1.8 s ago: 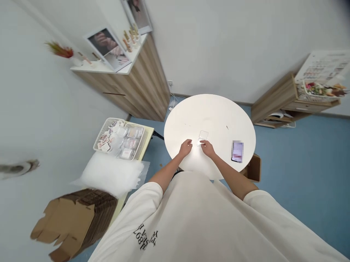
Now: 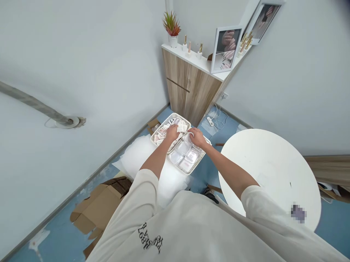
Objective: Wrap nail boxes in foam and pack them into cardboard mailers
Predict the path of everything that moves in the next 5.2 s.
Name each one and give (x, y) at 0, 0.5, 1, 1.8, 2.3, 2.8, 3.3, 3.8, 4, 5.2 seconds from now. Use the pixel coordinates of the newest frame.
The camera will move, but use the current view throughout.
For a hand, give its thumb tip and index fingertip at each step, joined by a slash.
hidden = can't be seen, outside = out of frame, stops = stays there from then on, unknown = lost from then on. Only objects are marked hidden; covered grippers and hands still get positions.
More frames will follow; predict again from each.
white card of press-on nails: hidden (178, 129) (197, 126) (278, 183) (291, 197) (285, 195) (274, 193) (274, 193) (274, 193) (273, 190)
left hand: (179, 133)/(179, 127) (179, 133)/(178, 128) (196, 132)/(194, 122) (270, 184)/(266, 169) (272, 190)/(274, 185) (270, 192)/(269, 185) (262, 193)/(262, 187) (260, 194)/(261, 189) (261, 195)/(261, 191) (264, 182)/(261, 174)
right hand: (191, 134)/(187, 132) (194, 134)/(190, 131) (205, 134)/(204, 128) (273, 183)/(267, 181) (284, 195)/(280, 194) (279, 198)/(276, 193) (267, 197)/(263, 191) (267, 196)/(262, 194) (266, 197)/(262, 195) (272, 187)/(270, 182)

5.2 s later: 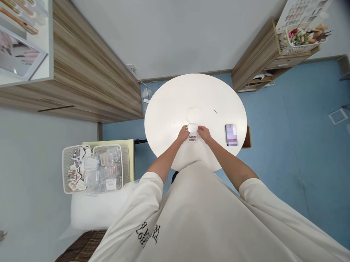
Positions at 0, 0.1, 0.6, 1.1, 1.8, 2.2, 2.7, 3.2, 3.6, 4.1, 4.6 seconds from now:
clear plastic nail box: (192, 134) (192, 133) (192, 134) (192, 138) (192, 139) (192, 138) (192, 137) (191, 138) (178, 140) (169, 140) (169, 140)
white card of press-on nails: (192, 138) (192, 138) (192, 138) (192, 138) (192, 138) (192, 138) (192, 137) (191, 138) (178, 140) (169, 140) (169, 140)
left hand: (189, 134)/(188, 126) (189, 133)/(187, 126) (188, 134)/(188, 127) (188, 144)/(187, 135) (187, 153)/(189, 141) (188, 154)/(190, 142) (190, 152)/(193, 140) (190, 155)/(194, 142) (177, 156)/(180, 144) (167, 157)/(171, 144) (166, 161)/(167, 148)
right hand: (198, 131)/(197, 127) (198, 131)/(198, 126) (197, 133)/(198, 125) (197, 144)/(198, 134) (199, 152)/(197, 140) (199, 154)/(196, 141) (198, 154)/(197, 140) (197, 153)/(194, 143) (185, 155)/(181, 146) (175, 156)/(175, 147) (176, 160)/(175, 149)

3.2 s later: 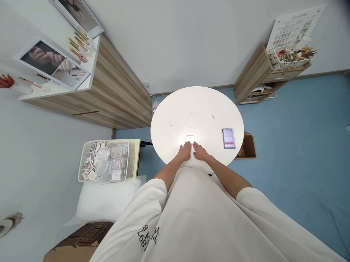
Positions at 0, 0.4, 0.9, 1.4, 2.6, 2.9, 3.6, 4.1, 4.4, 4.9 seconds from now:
clear plastic nail box: (190, 139) (179, 141) (171, 140) stops
white card of press-on nails: (190, 139) (179, 141) (171, 140) stops
white foam wrap sheet: hidden hidden hidden hidden (108, 196) (108, 196) (108, 196) (104, 201) (101, 204) (102, 198)
left hand: (188, 155)/(192, 143) (176, 156)/(180, 144) (167, 155)/(172, 145) (166, 158)/(168, 147) (135, 208)/(132, 197) (127, 212)/(125, 201) (128, 211)/(125, 199) (117, 216)/(115, 203) (116, 216)/(112, 204) (120, 206)/(114, 196)
right hand: (195, 153)/(192, 144) (183, 155)/(181, 146) (174, 155)/(175, 147) (175, 157)/(174, 148) (146, 196)/(143, 188) (136, 203)/(133, 195) (138, 201)/(136, 193) (123, 203)/(124, 198) (115, 206)/(116, 204) (118, 193)/(115, 185)

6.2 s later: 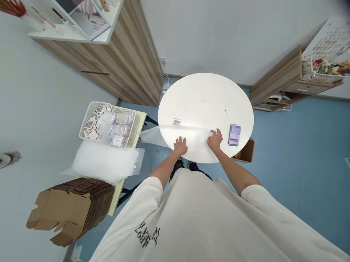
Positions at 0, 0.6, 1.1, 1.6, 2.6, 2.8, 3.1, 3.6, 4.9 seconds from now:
clear plastic nail box: (177, 122) (177, 122) (177, 122) (177, 122) (177, 122) (177, 122) (177, 122) (177, 122) (202, 133)
white foam wrap sheet: (179, 138) (178, 136) (183, 134) (190, 126) (202, 117) (203, 120) stops
left hand: (186, 147)/(185, 139) (187, 146)/(187, 137) (189, 145)/(190, 137) (194, 138)/(200, 128) (196, 144)/(201, 137) (195, 144)/(199, 136) (193, 139)/(195, 131) (175, 126)/(178, 121) (200, 138)/(203, 133)
right hand: (210, 137)/(209, 132) (203, 143)/(200, 136) (209, 142)/(209, 139) (211, 142)/(210, 140) (207, 143)/(204, 139) (206, 145)/(204, 140) (203, 145)/(202, 138) (203, 142)/(201, 137) (206, 150)/(204, 148)

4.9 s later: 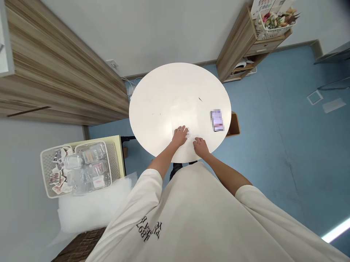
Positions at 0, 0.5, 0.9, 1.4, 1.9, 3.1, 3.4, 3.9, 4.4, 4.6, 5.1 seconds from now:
clear plastic nail box: (185, 132) (186, 133) (186, 133) (186, 133) (186, 133) (185, 141) (184, 138) (184, 138) (184, 142) hidden hidden
white foam wrap sheet: (184, 119) (184, 119) (183, 120) (184, 121) (185, 122) (182, 125) stops
left hand: (186, 138)/(187, 131) (179, 135)/(181, 129) (178, 137)/(180, 131) (180, 134)/(183, 129) (185, 139)/(189, 133) (182, 142)/(184, 141) (183, 138)/(183, 137) (182, 144)/(183, 134) (184, 148)/(183, 138) (185, 149)/(183, 144) (181, 145)/(183, 136)
right hand: (196, 146)/(194, 145) (195, 146)/(194, 143) (195, 146)/(193, 145) (195, 133)/(195, 133) (195, 130)/(195, 130) (189, 141)/(187, 140) (188, 137)/(187, 136) (188, 136)/(187, 133) (188, 146)/(186, 137) (188, 147)/(186, 141) (189, 140)/(187, 135)

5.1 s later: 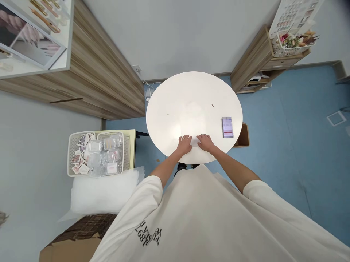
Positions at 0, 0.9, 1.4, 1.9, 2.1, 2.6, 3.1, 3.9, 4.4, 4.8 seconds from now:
white foam wrap sheet: (193, 128) (194, 129) (194, 126) (195, 127) (194, 127) (195, 126) (192, 126) (186, 128) stops
left hand: (190, 145)/(192, 138) (193, 147)/(192, 144) (190, 140)/(191, 134) (191, 143)/(192, 133) (194, 141)/(197, 134) (194, 141)/(199, 133) (192, 141)/(195, 136) (182, 141)/(179, 139) (185, 140)/(180, 138) (186, 140)/(182, 137)
right hand: (199, 142)/(197, 137) (198, 147)/(198, 141) (201, 139)/(202, 130) (204, 137)/(207, 135) (203, 136)/(207, 135) (203, 137)/(205, 137) (198, 138)/(199, 134) (193, 139)/(193, 136) stops

